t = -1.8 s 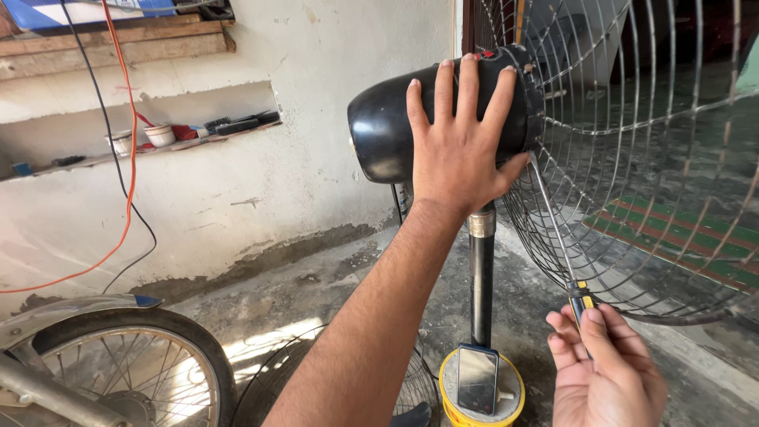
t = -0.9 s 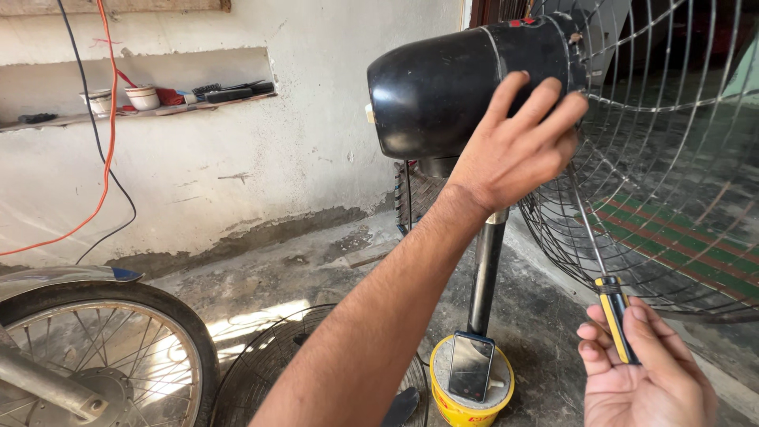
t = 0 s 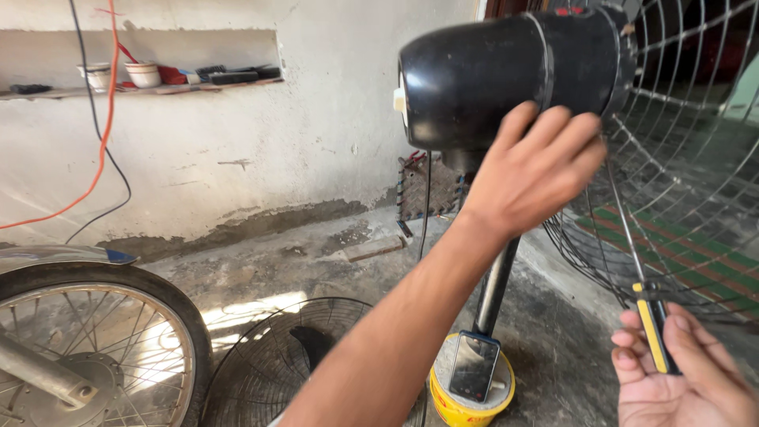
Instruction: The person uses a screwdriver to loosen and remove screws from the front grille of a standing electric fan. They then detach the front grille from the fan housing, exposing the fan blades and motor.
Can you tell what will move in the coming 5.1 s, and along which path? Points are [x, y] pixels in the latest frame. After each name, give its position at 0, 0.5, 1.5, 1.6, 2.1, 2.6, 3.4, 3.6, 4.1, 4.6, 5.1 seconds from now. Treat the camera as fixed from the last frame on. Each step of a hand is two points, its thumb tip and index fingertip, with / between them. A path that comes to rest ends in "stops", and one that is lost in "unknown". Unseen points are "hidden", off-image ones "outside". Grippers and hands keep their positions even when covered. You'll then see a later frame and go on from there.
yellow and black screwdriver: [645, 289] [634, 285] [535, 331] [518, 348] [513, 342] [509, 350] [514, 353] [522, 352] [565, 312] [615, 285] [646, 288]
left hand: [579, 158]/[592, 145] [497, 378]/[439, 341] [434, 355]/[470, 378] [431, 357]/[472, 375] [442, 346]/[482, 350] [445, 369]/[485, 396] [463, 341]/[455, 335] [459, 337]/[444, 327] [527, 217]/[528, 205] [600, 121]/[625, 19] [624, 111]/outside
right hand: [681, 329]/[667, 311] [664, 322]/[657, 313] [508, 341]/[510, 334] [502, 352]/[497, 348] [500, 350]/[495, 338] [497, 355]/[493, 346] [501, 355]/[499, 337] [511, 351]/[510, 335] [559, 322]/[551, 292] [606, 299]/[603, 274] [661, 305]/[639, 274]

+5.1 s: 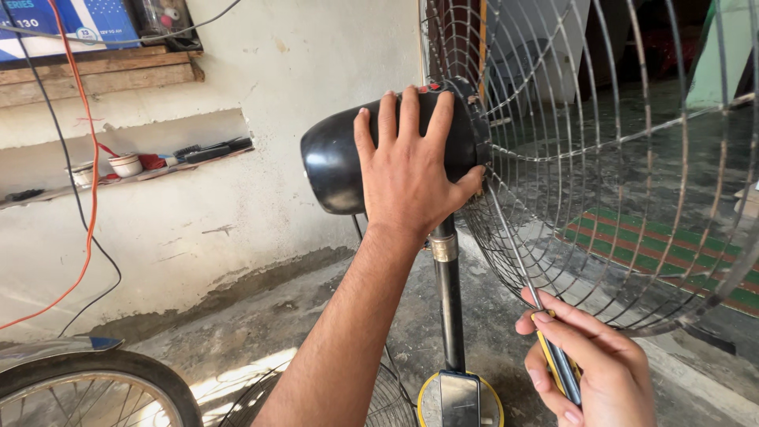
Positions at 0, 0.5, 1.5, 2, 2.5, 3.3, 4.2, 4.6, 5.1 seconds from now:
yellow and black screwdriver: [541, 311] [547, 300] [536, 299] [544, 302] [541, 299] [550, 295] [544, 290] stops
left hand: [475, 173]/[443, 90] [475, 172]/[436, 91] [465, 185]/[441, 96] [464, 185]/[441, 96] [466, 185]/[440, 98] [466, 183]/[443, 95] stops
right hand: [551, 325]/[536, 298] [568, 315]/[544, 294] [527, 311]/[532, 283] [535, 313]/[552, 298] [554, 323]/[562, 306] [578, 326]/[571, 309] [567, 315]/[562, 302] [568, 315]/[578, 313] [569, 310]/[575, 307]

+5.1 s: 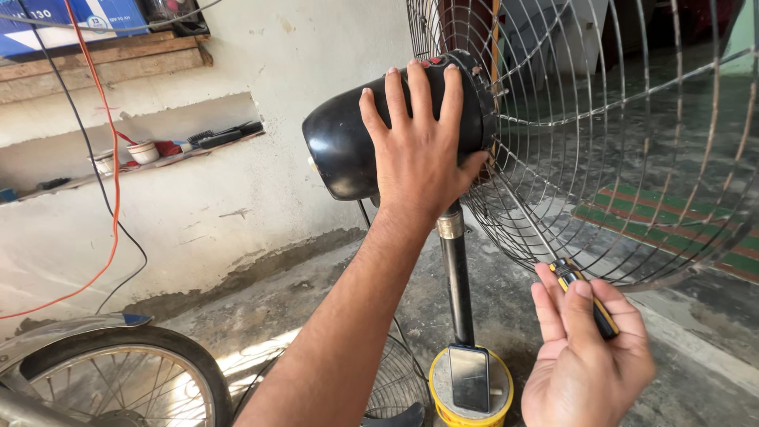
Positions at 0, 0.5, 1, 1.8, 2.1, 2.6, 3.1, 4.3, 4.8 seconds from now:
yellow and black screwdriver: [559, 264] [563, 262] [564, 263] [555, 265] [554, 265] [554, 266] [556, 272] hidden [543, 287]
right hand: [578, 287]/[585, 284] [588, 287]/[589, 284] [586, 285]/[585, 285] [571, 290]/[576, 284] [572, 296]/[593, 285] [573, 285]/[569, 285] [568, 293]/[576, 282] unknown

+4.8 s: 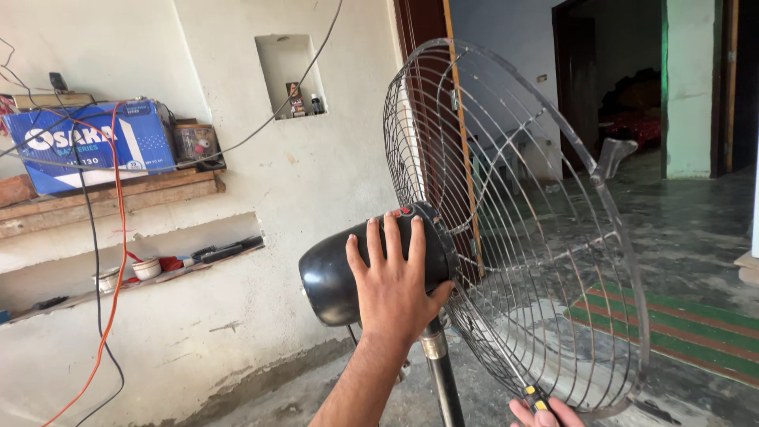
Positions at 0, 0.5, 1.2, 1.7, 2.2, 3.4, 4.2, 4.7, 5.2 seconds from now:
yellow and black screwdriver: [531, 390] [529, 390] [524, 390] [519, 389] [518, 389] [519, 387] [509, 385] [517, 388] [516, 384]

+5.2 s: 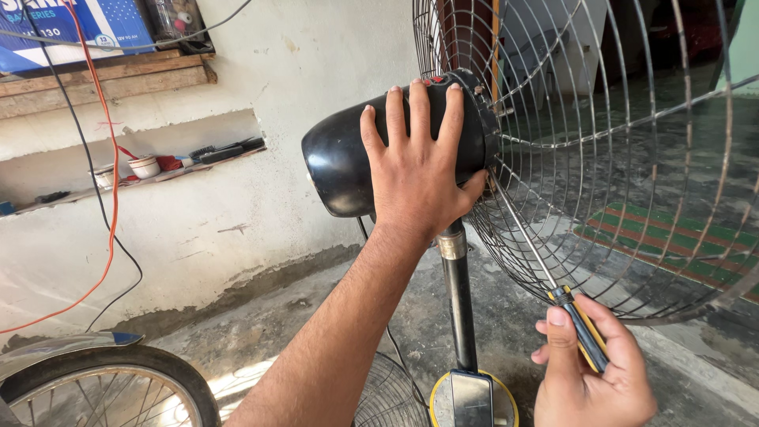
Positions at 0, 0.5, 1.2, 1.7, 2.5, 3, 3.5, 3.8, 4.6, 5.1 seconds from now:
yellow and black screwdriver: [559, 292] [566, 299] [557, 298] [561, 302] [532, 301] [546, 303] [544, 304] [546, 299] [545, 305] [556, 305]
left hand: [473, 174]/[451, 88] [474, 177]/[452, 88] [479, 180]/[454, 91] [478, 177]/[453, 93] [480, 169]/[471, 171] [476, 172]/[474, 165] [480, 175]/[480, 164] [476, 175]/[474, 168] [466, 178]/[438, 88] [466, 174]/[438, 86]
right hand: [554, 312]/[576, 303] [560, 315]/[581, 304] [566, 310]/[567, 307] [571, 314]/[565, 312] [554, 324]/[539, 307] [574, 332]/[556, 314] [570, 330]/[550, 312] [572, 328]/[556, 309] [554, 327]/[560, 310] [562, 321]/[574, 311]

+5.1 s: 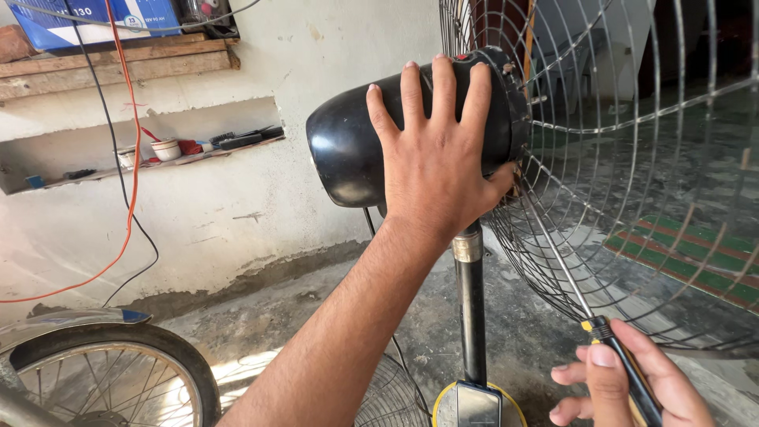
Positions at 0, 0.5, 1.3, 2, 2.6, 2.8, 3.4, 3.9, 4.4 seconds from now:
yellow and black screwdriver: [594, 324] [591, 316] [600, 318] [604, 320] [593, 316] stops
right hand: [601, 344]/[616, 333] [591, 344]/[609, 322] [593, 345]/[614, 319] [602, 346]/[623, 323] [587, 342]/[610, 317] [587, 348]/[607, 321] [591, 340]/[609, 313] [588, 338]/[607, 313] [589, 343]/[607, 319]

